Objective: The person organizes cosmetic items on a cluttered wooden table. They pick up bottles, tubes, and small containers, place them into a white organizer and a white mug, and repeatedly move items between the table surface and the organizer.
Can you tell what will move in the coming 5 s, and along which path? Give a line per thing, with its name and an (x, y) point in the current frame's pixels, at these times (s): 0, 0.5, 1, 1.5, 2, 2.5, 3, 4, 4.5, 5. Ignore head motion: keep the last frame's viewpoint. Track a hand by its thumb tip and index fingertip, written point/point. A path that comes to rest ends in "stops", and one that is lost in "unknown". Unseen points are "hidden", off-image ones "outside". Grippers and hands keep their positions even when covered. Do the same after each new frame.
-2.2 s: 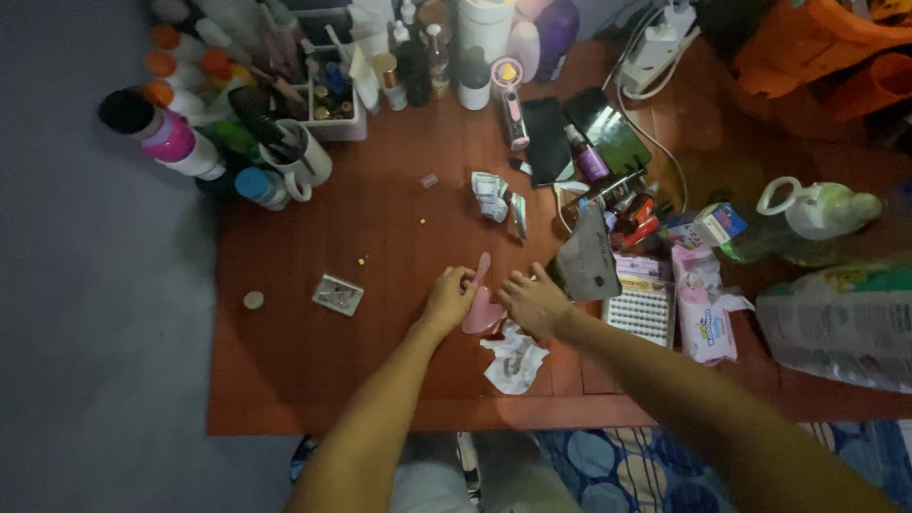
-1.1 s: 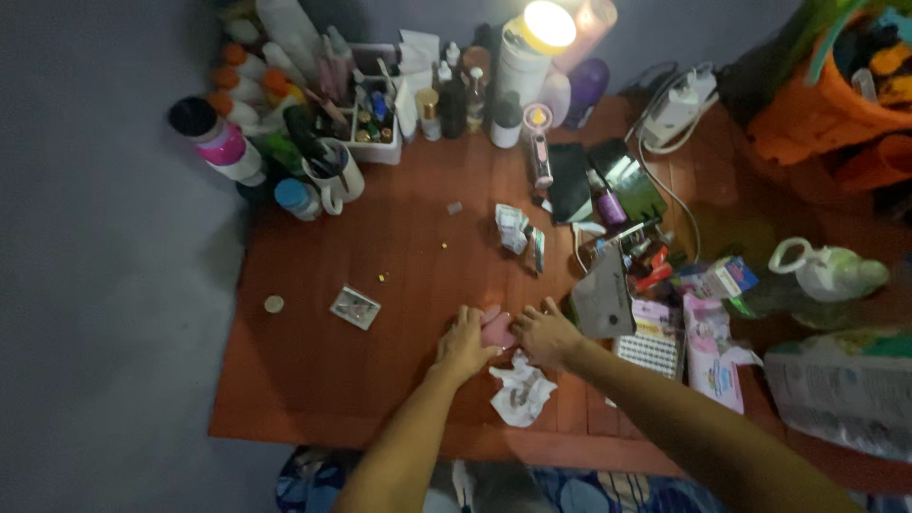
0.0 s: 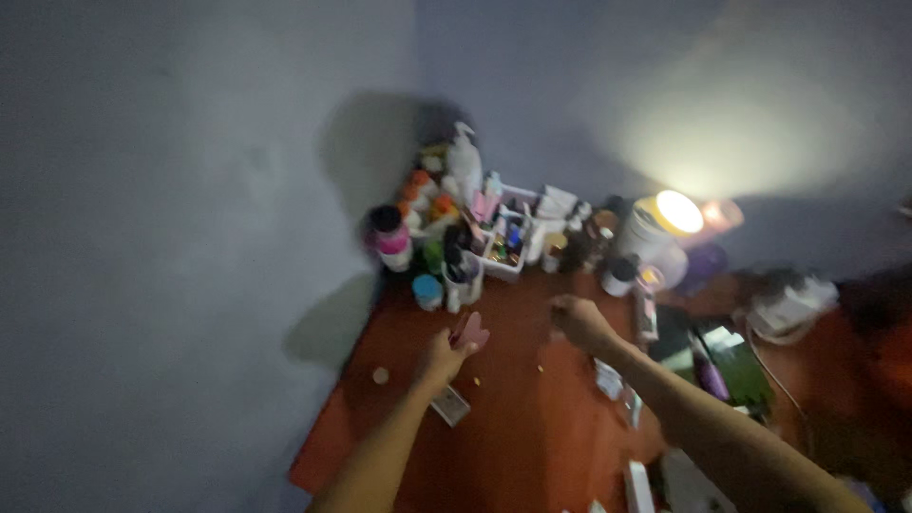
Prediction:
pink heart-shaped gua sha stone: (472, 333) (430, 277) (443, 267) (454, 273) (465, 278) stops
small pink spatula brush: hidden hidden hidden (422, 262) (455, 245) hidden hidden hidden hidden hidden
white stapler: (640, 487) (640, 487) (640, 487) (640, 487) (640, 487) (640, 487) (640, 487) (633, 485) (570, 383) (487, 277)
left hand: (473, 344)/(449, 329) (432, 287)/(424, 284) (446, 276)/(438, 273) (419, 273)/(439, 280) (429, 276)/(437, 287) (425, 291)/(428, 288) (558, 339)/(560, 336) (576, 438)/(573, 427) (545, 360)/(545, 353) (453, 271)/(455, 267)
right hand: (552, 315)/(546, 311) (469, 260)/(465, 261) (463, 272)/(457, 267) (472, 267)/(462, 267) (464, 238)/(462, 231) (501, 269)/(493, 260) (621, 379)/(611, 368) (610, 475)/(610, 433) (559, 356)/(562, 334) (494, 273)/(508, 262)

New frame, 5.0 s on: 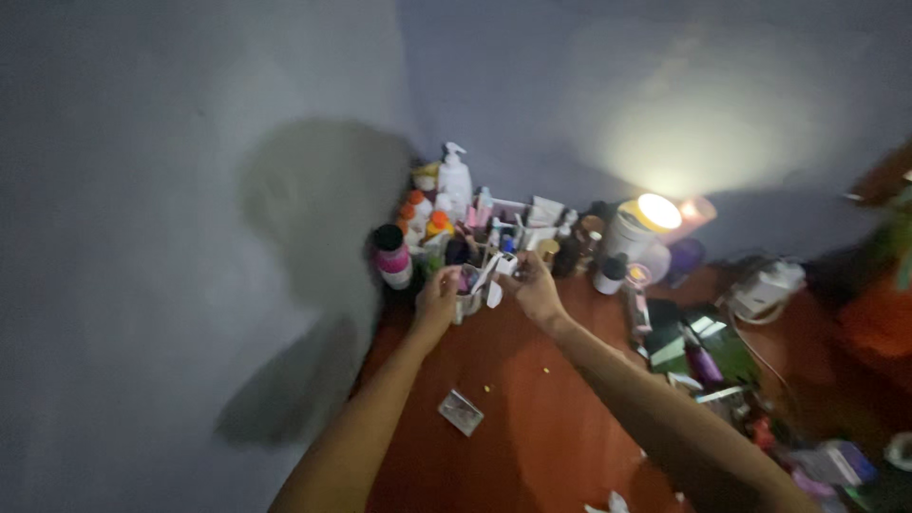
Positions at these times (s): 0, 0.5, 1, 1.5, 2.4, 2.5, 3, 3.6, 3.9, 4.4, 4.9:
white stapler: (496, 276) (465, 273) (466, 272) (465, 282) (474, 294) stops
small round coin-like disc: (393, 390) (393, 390) (393, 390) (393, 390) hidden hidden hidden (407, 324) (422, 317) stops
white and green sachet pouch: (705, 437) (705, 437) (705, 437) (705, 437) (705, 437) (705, 437) (705, 437) (705, 437) (705, 437) (705, 437) (722, 460)
left hand: (455, 276)/(455, 272) (410, 294)/(417, 296) (401, 303)/(411, 306) (404, 305)/(415, 306) (403, 367)/(402, 355) (401, 394)/(403, 377) (405, 335)/(403, 334) (413, 335)/(401, 326) (446, 355)/(440, 330) (615, 333)/(627, 309) (727, 405)/(747, 404)
right hand: (496, 274)/(507, 263) (458, 278)/(474, 268) (459, 275)/(475, 260) (460, 288)/(469, 272) (478, 305)/(479, 302) (477, 321)/(479, 321) (503, 356)/(495, 364) (556, 398)/(552, 400) (574, 395)/(572, 383) (748, 378)/(745, 358) (738, 446)/(757, 459)

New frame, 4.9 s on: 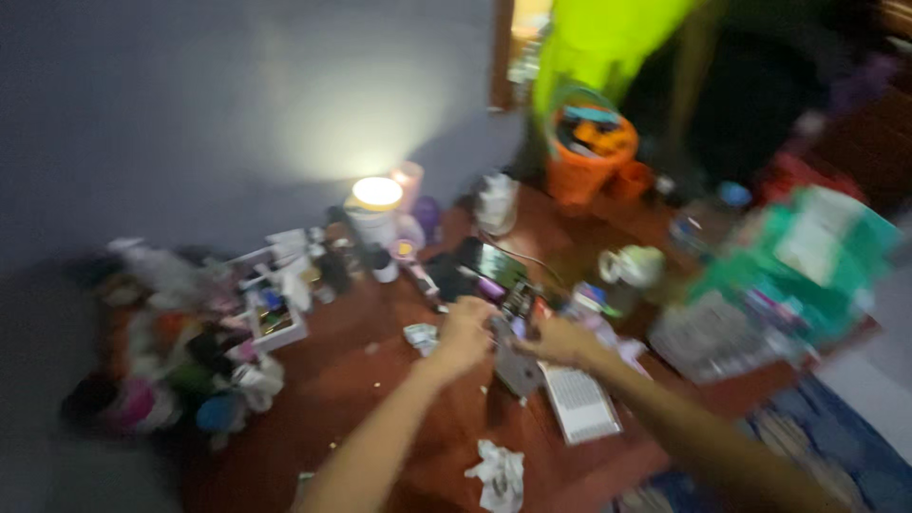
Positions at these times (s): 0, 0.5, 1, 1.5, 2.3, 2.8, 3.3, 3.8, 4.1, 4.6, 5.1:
white and green sachet pouch: (514, 362) (464, 360) (225, 435) (176, 459) (140, 471) stops
small box with blue end: (587, 301) (587, 301) (587, 301) (587, 301) (587, 301) (587, 301) (587, 301) (578, 303) (558, 256) (565, 233) (565, 223)
left hand: (488, 324)/(498, 313) (438, 361)/(436, 341) (196, 448)/(185, 450) (144, 477)/(140, 473) (249, 351)/(237, 312) (427, 270)/(430, 238) (506, 286)/(509, 272) (514, 307)/(516, 298) (505, 309)/(507, 300) (500, 317)/(496, 300) (506, 332)/(497, 304)
right hand: (513, 347)/(532, 343) (470, 352)/(469, 346) (224, 381)/(205, 370) (276, 365)/(266, 357) (375, 336)/(355, 330) (506, 256)/(498, 249) (560, 273)/(553, 259) (583, 304)/(569, 292) (562, 260)/(565, 248) (563, 240)/(555, 215) (533, 261)/(524, 247)

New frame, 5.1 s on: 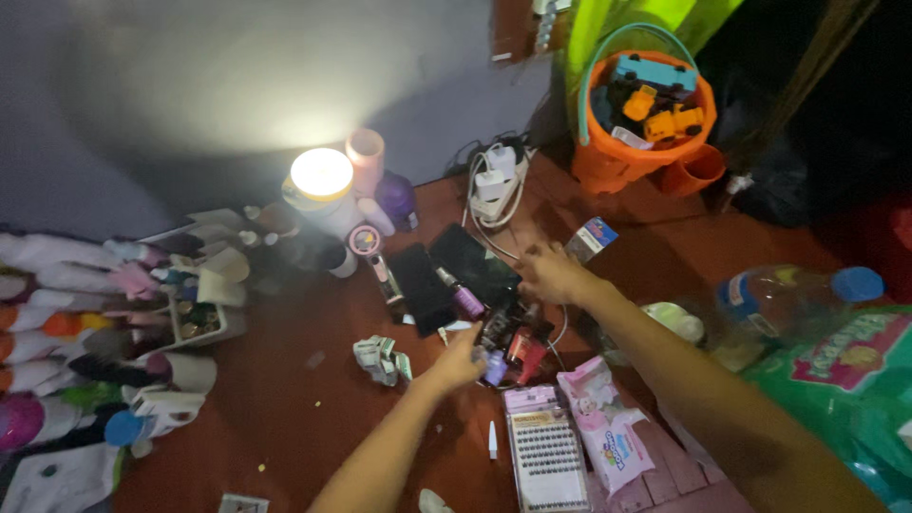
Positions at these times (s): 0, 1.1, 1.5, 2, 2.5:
false eyelash tray: (546, 453) (546, 453) (546, 453) (532, 465) (387, 405)
left hand: (483, 359)/(479, 322) (381, 385)/(380, 362) (499, 451)/(492, 424) (523, 459)/(512, 428) (371, 423)/(356, 404)
right hand: (524, 291)/(518, 268) (463, 367)/(455, 363) (514, 443)/(490, 435) (520, 437)/(487, 425) (406, 395)/(399, 351)

